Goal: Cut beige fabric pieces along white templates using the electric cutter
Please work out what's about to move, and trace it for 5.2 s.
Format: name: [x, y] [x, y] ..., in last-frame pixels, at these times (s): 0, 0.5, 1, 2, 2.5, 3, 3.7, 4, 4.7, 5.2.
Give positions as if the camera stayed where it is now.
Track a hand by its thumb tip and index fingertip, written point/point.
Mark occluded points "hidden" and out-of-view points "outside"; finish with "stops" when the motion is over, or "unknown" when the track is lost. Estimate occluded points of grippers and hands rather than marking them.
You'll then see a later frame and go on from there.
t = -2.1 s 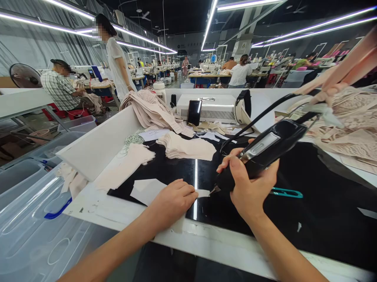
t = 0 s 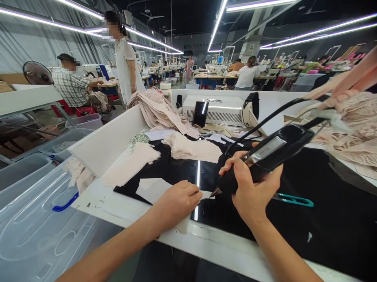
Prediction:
black electric cutter: [268, 155] [267, 166] [265, 176] [273, 158] [248, 151] [243, 149] [240, 157] [238, 161] stops
pale beige fabric piece: [166, 194] [171, 191] [176, 188] [175, 189] [175, 188] [176, 189] [179, 189] stops

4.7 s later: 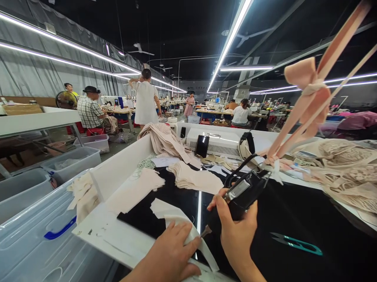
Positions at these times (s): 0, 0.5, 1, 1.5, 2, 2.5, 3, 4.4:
black electric cutter: [240, 196] [239, 196] [246, 192] [241, 187] [236, 184] [231, 186] [236, 187] [264, 201]
left hand: [200, 281]/[199, 240] [195, 276]/[198, 239] [199, 280]/[199, 242] [198, 281]/[200, 242] [198, 277]/[199, 244] outside/[199, 244] [182, 237]/[193, 229] [202, 251]/[206, 258]
right hand: [215, 193]/[232, 190] [214, 192]/[230, 190] [217, 190]/[236, 193] [213, 186]/[234, 185] [210, 184]/[230, 183] [208, 184]/[223, 184] [214, 185]/[227, 190] [228, 198]/[246, 200]

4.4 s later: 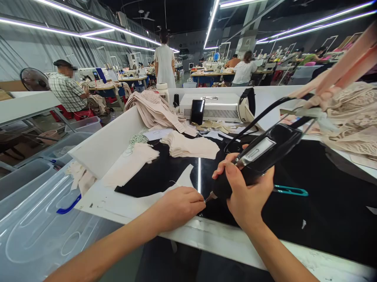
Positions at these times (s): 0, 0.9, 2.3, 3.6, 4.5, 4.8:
black electric cutter: [259, 157] [261, 158] [241, 148] [248, 155] [239, 151] [240, 149]
pale beige fabric piece: [178, 186] [178, 185] [185, 188] [190, 197] stops
left hand: [198, 206]/[202, 210] [196, 204]/[201, 204] [196, 206]/[204, 203] [193, 208]/[195, 201] stops
right hand: [221, 160]/[240, 159] [220, 163]/[240, 160] [209, 150]/[228, 151] [215, 157]/[236, 148] [209, 154]/[226, 149] [207, 151]/[226, 146]

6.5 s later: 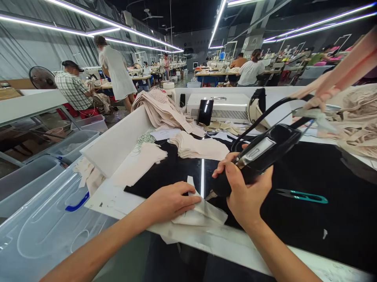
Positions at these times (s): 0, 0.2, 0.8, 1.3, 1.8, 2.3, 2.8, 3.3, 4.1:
black electric cutter: [259, 155] [259, 153] [243, 151] [236, 148] [264, 143] [292, 150] [316, 144] [317, 140] [278, 157]
pale beige fabric piece: [194, 211] [194, 211] [196, 213] [195, 214] [202, 210] [194, 212] [190, 208] [188, 200] [195, 202]
left hand: [194, 205]/[200, 201] [195, 205]/[200, 201] [195, 205]/[201, 200] [194, 205]/[201, 200] [208, 201]/[205, 195] [206, 202]/[203, 196] [202, 200]/[200, 197] [212, 208]/[211, 205] [213, 214]/[216, 210]
right hand: [222, 159]/[241, 157] [221, 157]/[241, 155] [211, 155]/[230, 154] [208, 151]/[224, 150] [240, 148]/[250, 144] [268, 169]/[267, 160] [275, 173]/[281, 168] [279, 153]/[293, 147] [236, 165]/[254, 161]

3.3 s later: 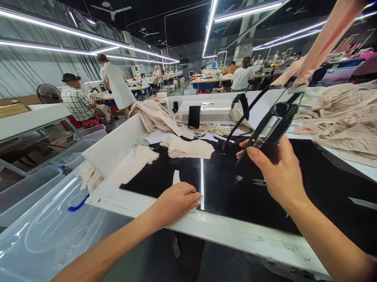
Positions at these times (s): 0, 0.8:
black electric cutter: [268, 135] [238, 149]
right hand: [241, 147]/[256, 142] [208, 158]/[224, 155]

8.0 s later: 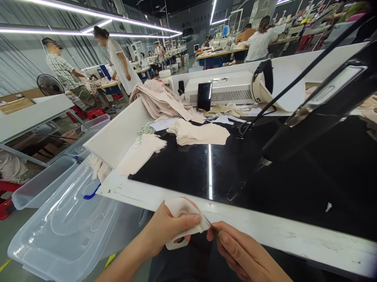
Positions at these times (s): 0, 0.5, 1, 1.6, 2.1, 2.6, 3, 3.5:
left hand: [208, 215]/[198, 219] [207, 216]/[199, 219] [207, 219]/[198, 220] [205, 223]/[201, 221] [204, 226]/[201, 221] [203, 227]/[201, 221] stops

